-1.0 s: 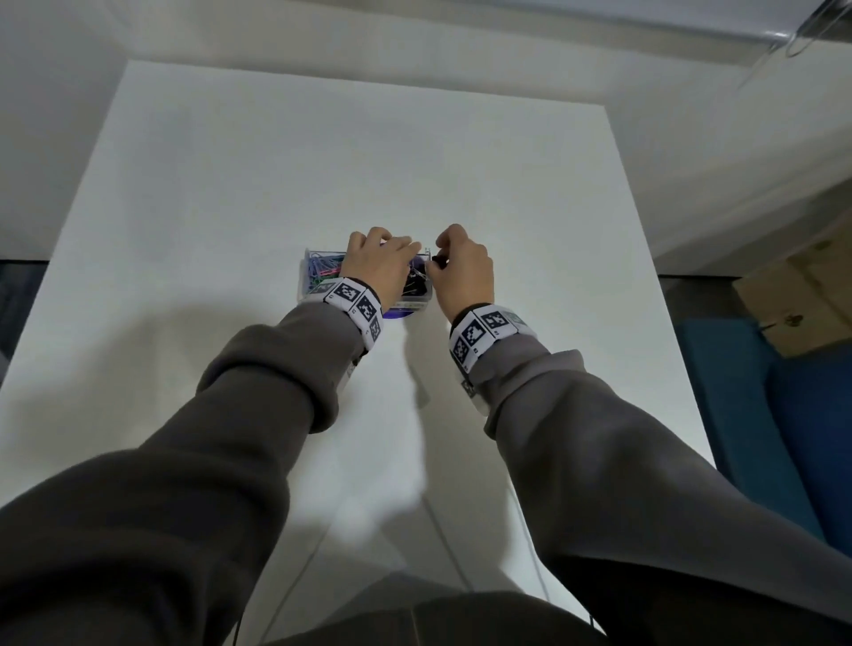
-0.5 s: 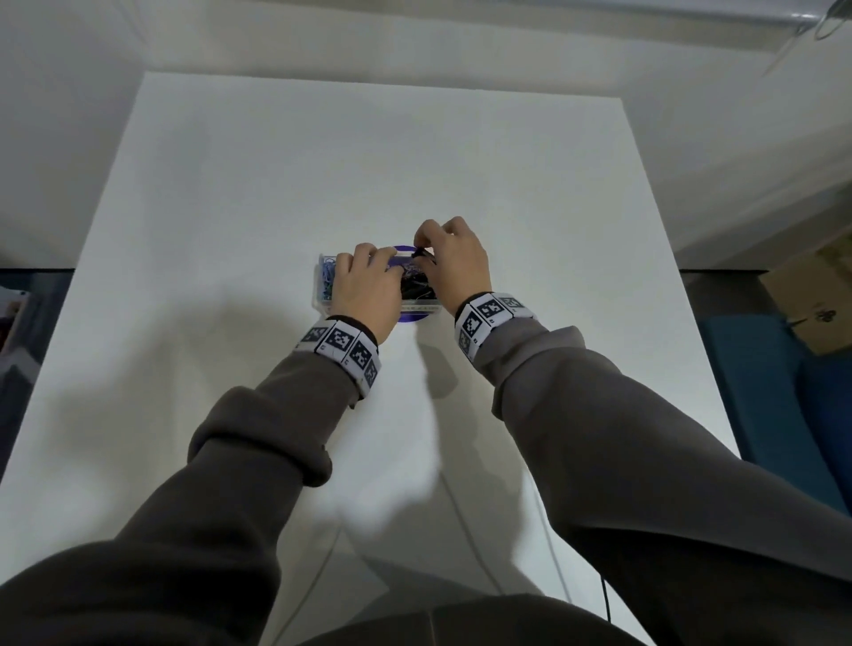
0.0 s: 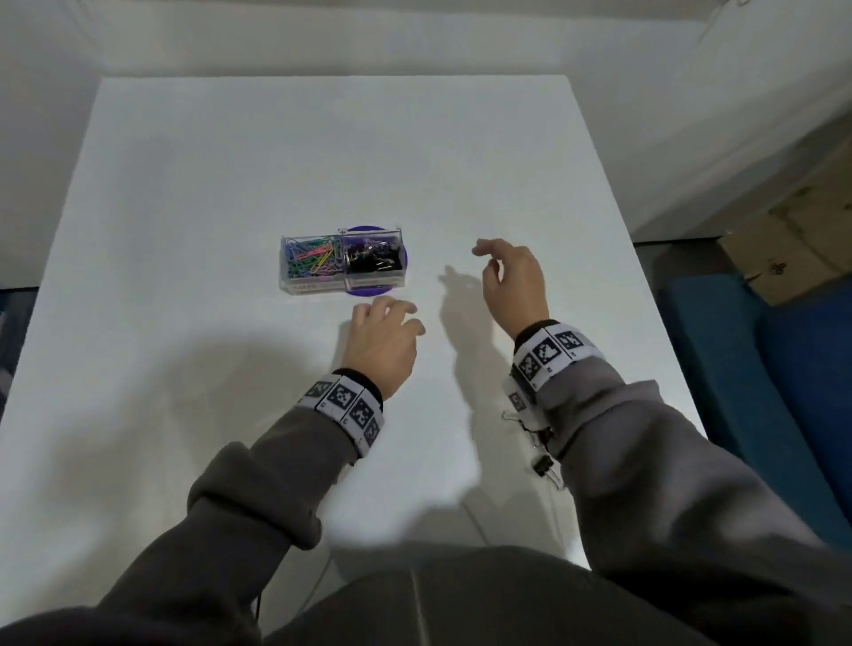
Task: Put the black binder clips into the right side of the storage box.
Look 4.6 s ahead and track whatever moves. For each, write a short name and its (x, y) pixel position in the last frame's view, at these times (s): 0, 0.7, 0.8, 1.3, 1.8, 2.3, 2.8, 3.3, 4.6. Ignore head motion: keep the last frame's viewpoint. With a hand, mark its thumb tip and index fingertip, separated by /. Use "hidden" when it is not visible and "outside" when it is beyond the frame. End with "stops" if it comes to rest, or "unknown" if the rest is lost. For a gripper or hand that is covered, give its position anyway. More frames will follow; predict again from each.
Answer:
black binder clip: hidden (528, 415) (518, 390) hidden hidden hidden hidden hidden hidden
black binder clip: hidden (536, 429) (536, 429) (529, 428) (431, 357) (371, 286) hidden hidden hidden
black binder clip: hidden (544, 371) (544, 371) (544, 371) (543, 372) (531, 369) (474, 327) (396, 229) hidden
left hand: (410, 336)/(425, 330) (537, 423)/(534, 405) (520, 396)/(524, 384) (527, 439)/(531, 419) (440, 364)/(434, 360) (384, 290)/(376, 283) (369, 243)/(357, 222) (361, 238)/(354, 222) (351, 455)/(335, 455)
right hand: (497, 271)/(475, 255) (551, 442)/(548, 423) (558, 428)/(559, 416) (525, 473)/(550, 451) (568, 363)/(552, 364) (521, 362)/(543, 360) (467, 328)/(471, 318) (388, 237)/(384, 228) (414, 224)/(395, 213)

